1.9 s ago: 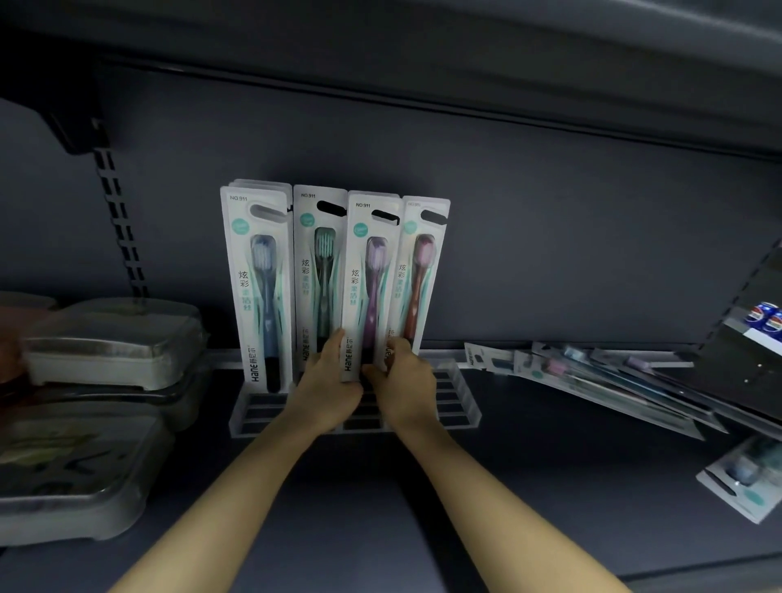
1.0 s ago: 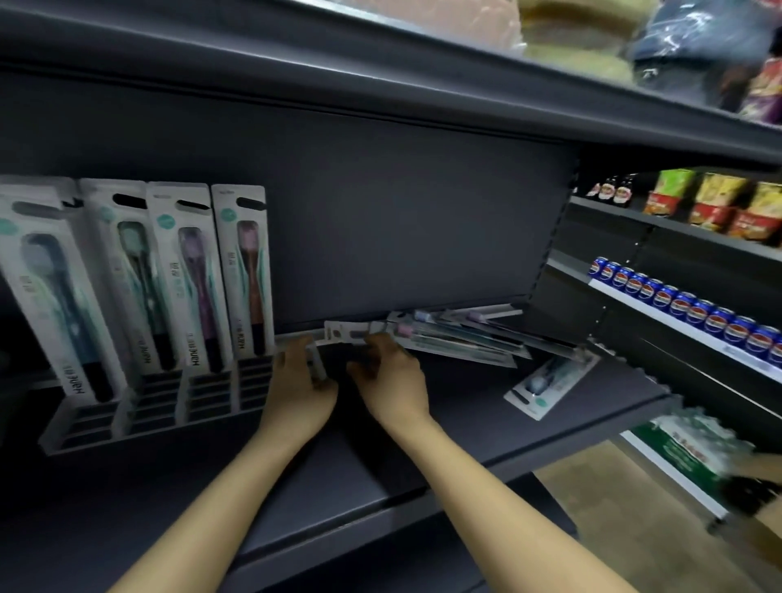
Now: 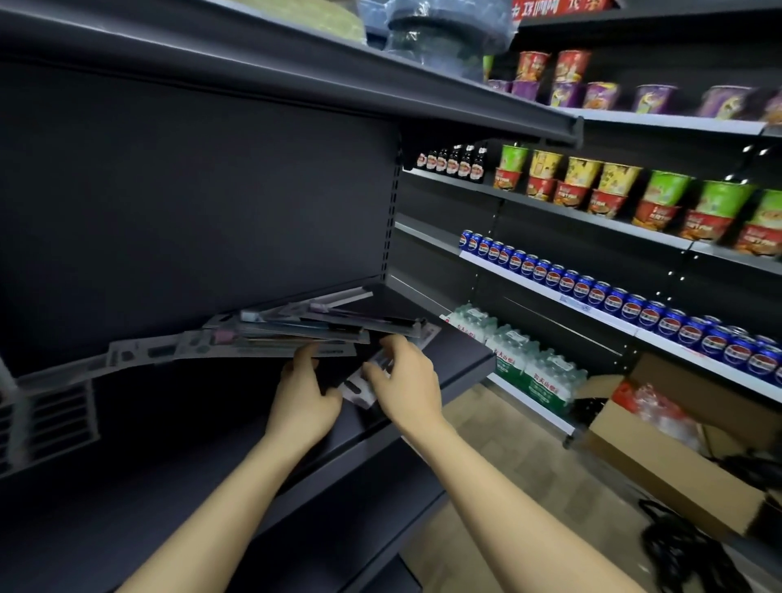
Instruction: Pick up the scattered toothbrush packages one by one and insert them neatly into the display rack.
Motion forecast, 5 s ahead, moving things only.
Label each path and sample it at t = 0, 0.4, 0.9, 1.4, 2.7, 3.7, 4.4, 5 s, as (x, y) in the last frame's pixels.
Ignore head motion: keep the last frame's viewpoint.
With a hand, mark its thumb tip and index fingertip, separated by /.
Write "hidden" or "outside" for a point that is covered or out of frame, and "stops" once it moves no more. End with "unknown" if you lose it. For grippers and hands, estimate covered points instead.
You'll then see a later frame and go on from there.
blue toothbrush package: (384, 361) (390, 364) (389, 357) (391, 358) (313, 356) (229, 349) (129, 341) outside
left hand: (332, 388)/(318, 339) (352, 380)/(341, 351) (374, 366)/(364, 357) (366, 356)/(364, 361) (286, 345)/(286, 340) (133, 365)/(65, 294) (90, 430)/(84, 379) outside
right hand: (370, 360)/(379, 337) (391, 362)/(383, 351) (397, 366)/(380, 352) (406, 357)/(392, 346) (336, 340)/(322, 333) (237, 319)/(248, 342) (139, 326)/(116, 345) outside

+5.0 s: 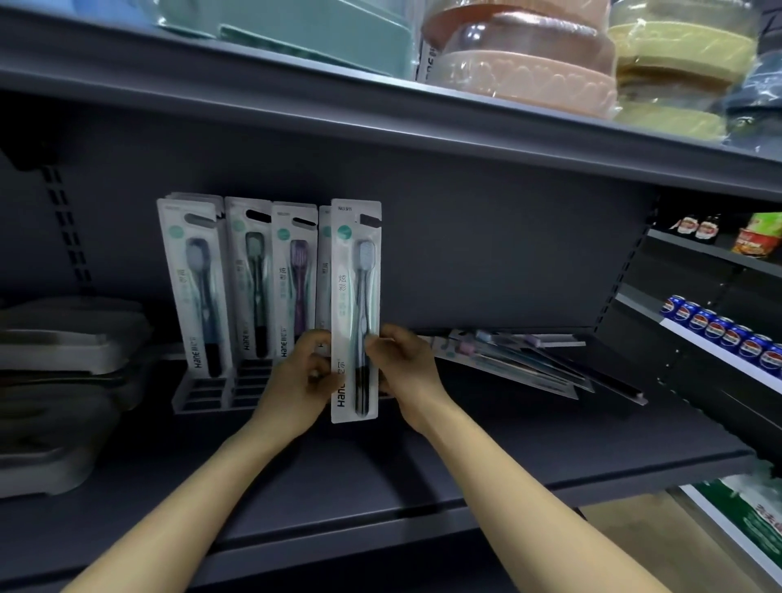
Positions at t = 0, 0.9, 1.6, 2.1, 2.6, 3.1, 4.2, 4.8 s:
blue toothbrush package: (356, 311) (262, 296) (206, 272) (205, 270) (205, 278) (204, 276) (204, 277) (213, 278)
left hand: (344, 373)/(345, 342) (227, 362)/(240, 320) (151, 372)/(184, 308) (148, 374)/(182, 310) (150, 375)/(182, 313) (150, 374)/(177, 317) (156, 373)/(178, 320) (161, 368)/(191, 321)
right hand: (363, 336)/(358, 333) (267, 356)/(270, 333) (205, 341)/(214, 331) (201, 333)/(222, 328) (203, 338)/(223, 330) (199, 338)/(222, 323) (201, 338)/(221, 328) (207, 340)/(224, 331)

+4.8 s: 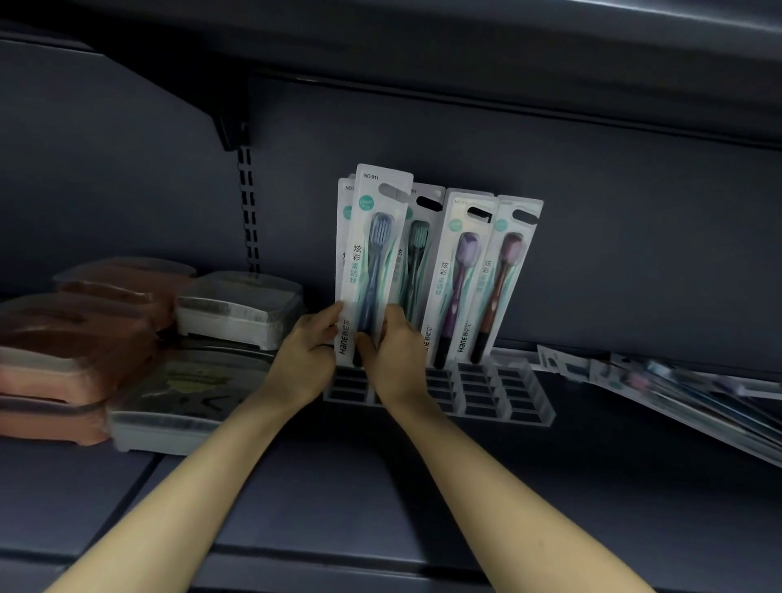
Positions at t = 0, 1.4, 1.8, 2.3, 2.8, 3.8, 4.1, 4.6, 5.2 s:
blue toothbrush package: (373, 267) (364, 276) (366, 278) (363, 280) (365, 278) (355, 277) (356, 265) stops
left hand: (322, 353)/(345, 308) (320, 368)/(345, 319) (324, 369)/(339, 315) (319, 380)/(344, 325) (333, 380)/(341, 332) (336, 384)/(341, 327) (336, 379)/(336, 313) stops
right hand: (360, 330)/(376, 323) (353, 342)/(368, 328) (359, 345)/(371, 331) (395, 349)/(389, 331) (373, 354)/(379, 370) (371, 345)/(373, 353) (368, 338)/(375, 354) (374, 338)/(380, 355) (373, 341)/(382, 358)

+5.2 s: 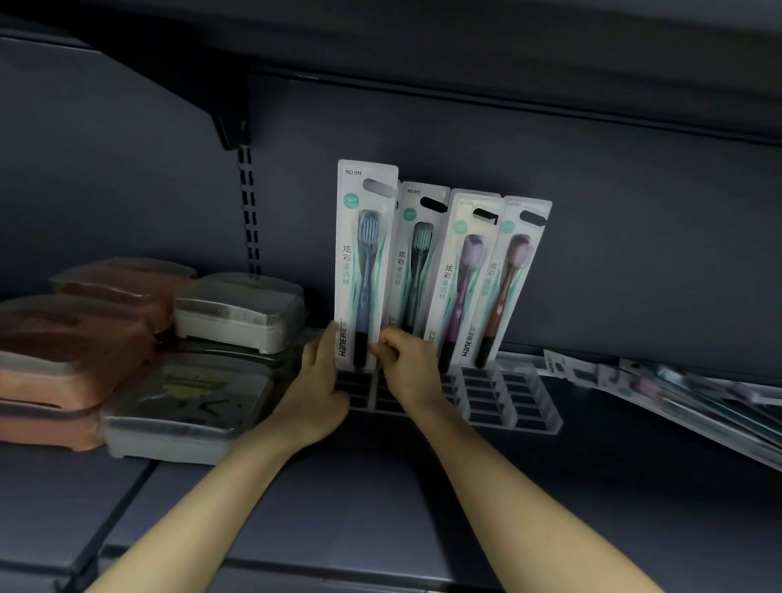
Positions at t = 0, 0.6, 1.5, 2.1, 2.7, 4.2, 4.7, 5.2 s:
blue toothbrush package: (364, 268) (365, 269) (366, 282) (354, 287) stops
purple toothbrush package: (758, 403) (758, 403) (758, 403) (758, 403) (758, 403) outside outside outside
left hand: (338, 388)/(337, 316) (339, 395)/(340, 315) (344, 407)/(337, 328) (346, 372)/(333, 309) (500, 378)/(488, 321) outside outside outside
right hand: (375, 345)/(384, 362) (379, 345)/(392, 360) (377, 358)/(383, 370) (401, 359)/(403, 348) (510, 376)/(505, 349) outside outside outside

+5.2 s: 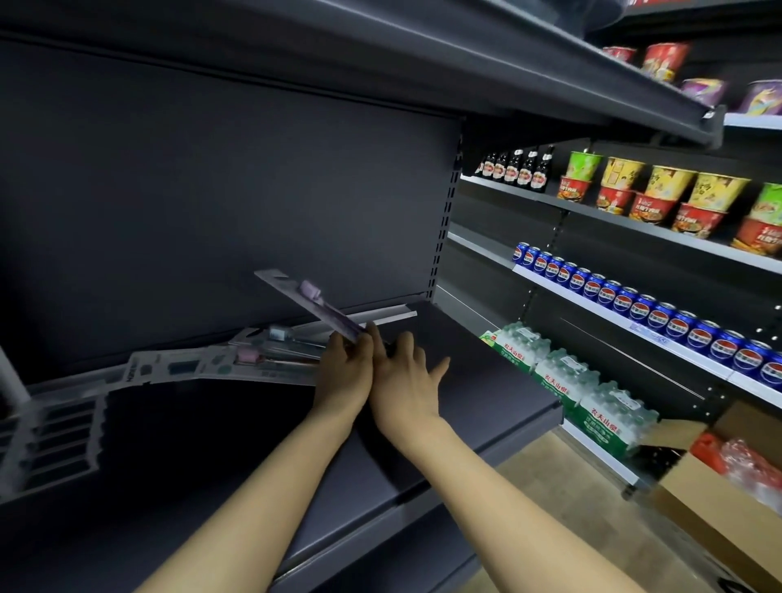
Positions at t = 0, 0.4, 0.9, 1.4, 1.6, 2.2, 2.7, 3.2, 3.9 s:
purple toothbrush package: (342, 323) (289, 328) (145, 359) outside outside outside outside outside outside
left hand: (365, 336)/(364, 336) (295, 346)/(310, 347) (137, 364)/(142, 346) outside outside outside outside outside outside
right hand: (377, 364)/(376, 316) (312, 375)/(321, 335) (182, 387)/(166, 373) outside outside outside outside outside outside

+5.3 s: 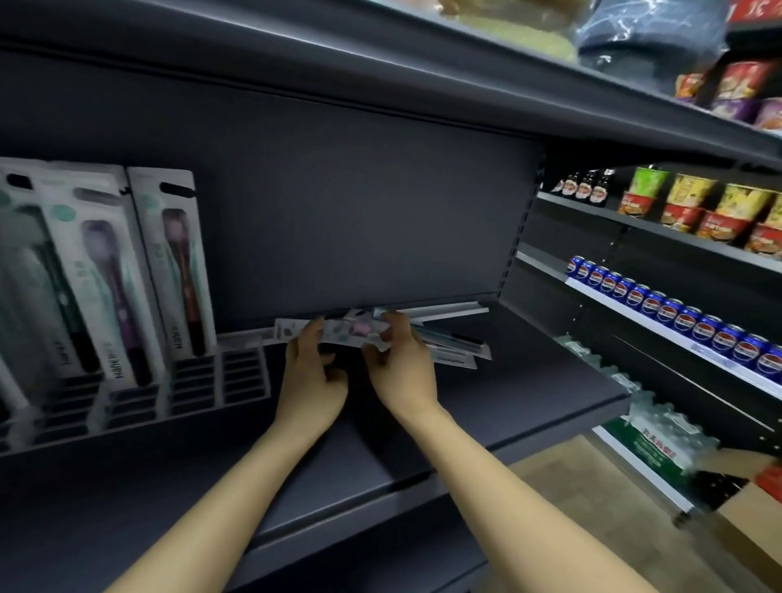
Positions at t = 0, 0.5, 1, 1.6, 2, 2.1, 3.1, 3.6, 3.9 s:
blue toothbrush package: (434, 335) (434, 335) (420, 329) (421, 328) (416, 314) (408, 309) (275, 331) (95, 333) outside
left hand: (330, 368)/(323, 311) (393, 369)/(385, 329) (419, 346)/(410, 320) (430, 350)/(441, 342) (434, 335)/(428, 338) (434, 336)/(428, 338) (265, 361)/(266, 329) (71, 387)/(58, 350) outside
right hand: (369, 342)/(379, 315) (439, 346)/(445, 326) (445, 345)/(450, 320) (448, 353)/(442, 315) (441, 346)/(444, 314) (433, 350)/(438, 314) (287, 384)/(286, 356) (95, 411)/(111, 359) outside/(14, 372)

